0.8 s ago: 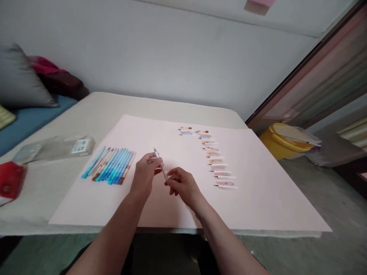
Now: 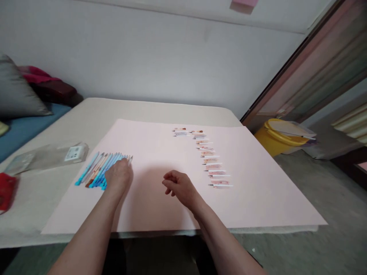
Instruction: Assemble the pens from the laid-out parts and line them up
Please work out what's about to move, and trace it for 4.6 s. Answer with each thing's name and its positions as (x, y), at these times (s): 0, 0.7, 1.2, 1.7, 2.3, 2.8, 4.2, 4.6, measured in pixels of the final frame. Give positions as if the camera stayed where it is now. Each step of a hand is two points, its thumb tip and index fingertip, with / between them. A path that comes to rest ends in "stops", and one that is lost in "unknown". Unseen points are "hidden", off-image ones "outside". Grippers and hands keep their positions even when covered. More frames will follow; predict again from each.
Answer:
pale grey pen front barrel: (181, 134) (181, 134) (181, 134) (178, 133) (176, 150) (170, 178) (145, 168) (148, 166)
thin white pen refill: (181, 136) (181, 136) (181, 136) (176, 136) hidden hidden (170, 175) (167, 178)
left hand: (128, 164)/(127, 166) (159, 166)/(157, 168) (168, 173)/(168, 175) (166, 169)/(167, 172) (162, 168)/(161, 170) (156, 170)/(153, 170) (145, 166)/(145, 166) (147, 164)/(147, 164)
right hand: (164, 181)/(164, 180) (167, 175)/(166, 175) (184, 142)/(182, 142) (182, 135)/(181, 133) (180, 154)/(180, 152) (178, 182)/(176, 178) (180, 184)/(178, 186) (178, 186)/(176, 189)

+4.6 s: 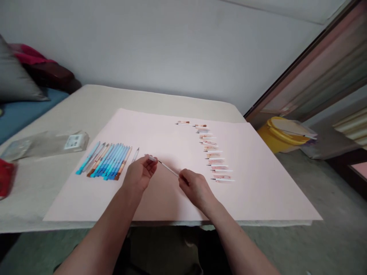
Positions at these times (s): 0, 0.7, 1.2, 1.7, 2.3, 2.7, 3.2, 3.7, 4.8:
pale grey pen front barrel: (151, 158) (154, 158) (158, 159) (165, 163) (165, 167) (147, 157) (146, 158) (148, 158) (155, 160)
thin white pen refill: (171, 170) (172, 170) (171, 169) (175, 171) (173, 172) (162, 161) (162, 162) (164, 164) hidden
left hand: (151, 156)/(151, 156) (155, 155)/(155, 156) (160, 155)/(160, 158) (166, 159)/(168, 162) (166, 164)/(164, 166) (149, 156)/(148, 157) (148, 156)/(146, 157) (149, 156)/(148, 157) (157, 156)/(156, 159)
right hand: (183, 178)/(180, 182) (184, 178)/(180, 181) (181, 176)/(177, 177) (181, 175)/(178, 177) (178, 175)/(178, 178) (186, 170)/(185, 170) (182, 175)/(182, 175) (182, 174)/(183, 175) (179, 173)/(181, 173)

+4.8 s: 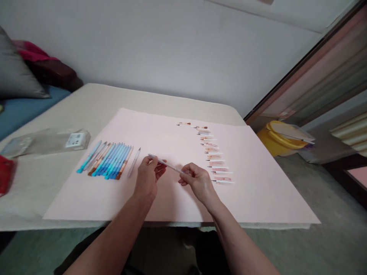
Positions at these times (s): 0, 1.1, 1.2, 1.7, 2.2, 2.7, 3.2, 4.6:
left hand: (159, 156)/(158, 159) (160, 156)/(159, 159) (161, 156)/(160, 158) (161, 157)/(158, 154) (161, 156)/(158, 154) (160, 157)/(157, 153) stops
right hand: (181, 174)/(183, 174) (178, 173)/(175, 180) stops

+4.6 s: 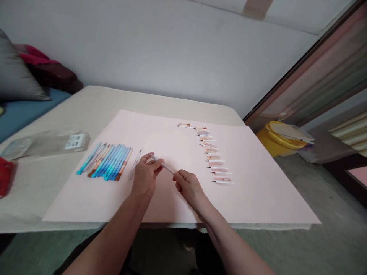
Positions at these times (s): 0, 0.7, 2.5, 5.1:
pale grey pen front barrel: (158, 161) (157, 160) (133, 159) (133, 159)
pale grey pen rear barrel: (171, 172) (173, 170) (128, 172) (128, 172)
left hand: (162, 159)/(155, 153) (159, 157)/(160, 158) (166, 165)/(169, 165) (153, 162)/(158, 162)
right hand: (176, 175)/(174, 182) (183, 169)/(174, 167) unknown

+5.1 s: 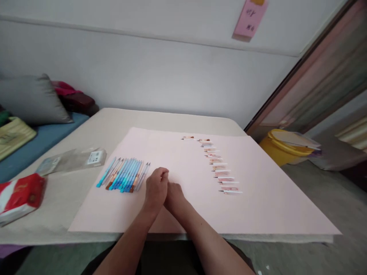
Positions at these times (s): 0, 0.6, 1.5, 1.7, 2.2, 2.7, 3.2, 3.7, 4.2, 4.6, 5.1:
peach pen front barrel: (188, 137) hidden hidden hidden hidden hidden hidden hidden hidden (182, 181) (189, 173)
thin white pen refill: (188, 140) (188, 140) (188, 140) (188, 140) (188, 140) (188, 140) (186, 139) (184, 145) (181, 183) (184, 185) (189, 185)
peach rear barrel with brown end: (191, 137) (191, 137) (191, 137) (191, 137) (191, 137) (191, 137) hidden hidden hidden (186, 183) (188, 182)
left hand: (165, 173)/(169, 173) (158, 176)/(151, 167) (166, 185)/(166, 174) (166, 186)/(166, 175) (167, 185)/(167, 176) (182, 177)/(181, 171) (183, 178)/(185, 173) (181, 182)/(183, 177) (173, 183)/(170, 183) (171, 186)/(168, 184) (185, 175)/(183, 173)
right hand: (163, 188)/(161, 185) (176, 193)/(172, 193) unknown

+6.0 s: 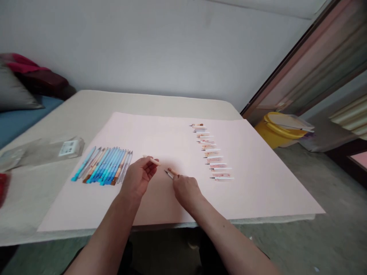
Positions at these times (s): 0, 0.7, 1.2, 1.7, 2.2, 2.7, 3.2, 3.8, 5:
peach pen front barrel: (152, 160) (148, 159) (150, 157) (162, 162) (163, 164) (161, 163) (159, 162) (156, 161) (159, 162)
thin white pen refill: (172, 177) (167, 174) (166, 171) (172, 172) stops
left hand: (151, 158)/(151, 158) (146, 155)/(147, 155) (151, 153)/(152, 156) (162, 159)/(165, 163) (163, 159)/(164, 164) (161, 159)/(163, 165) (161, 159)/(163, 164) (158, 157)/(160, 164) (165, 161)/(166, 168)
right hand: (179, 183)/(176, 181) (176, 182)/(171, 181) (178, 179)/(171, 179) (178, 176)/(174, 179) (178, 175)/(174, 179) (177, 175)/(172, 175) (175, 174)/(170, 175) (175, 174)/(170, 175) (174, 173)/(174, 176)

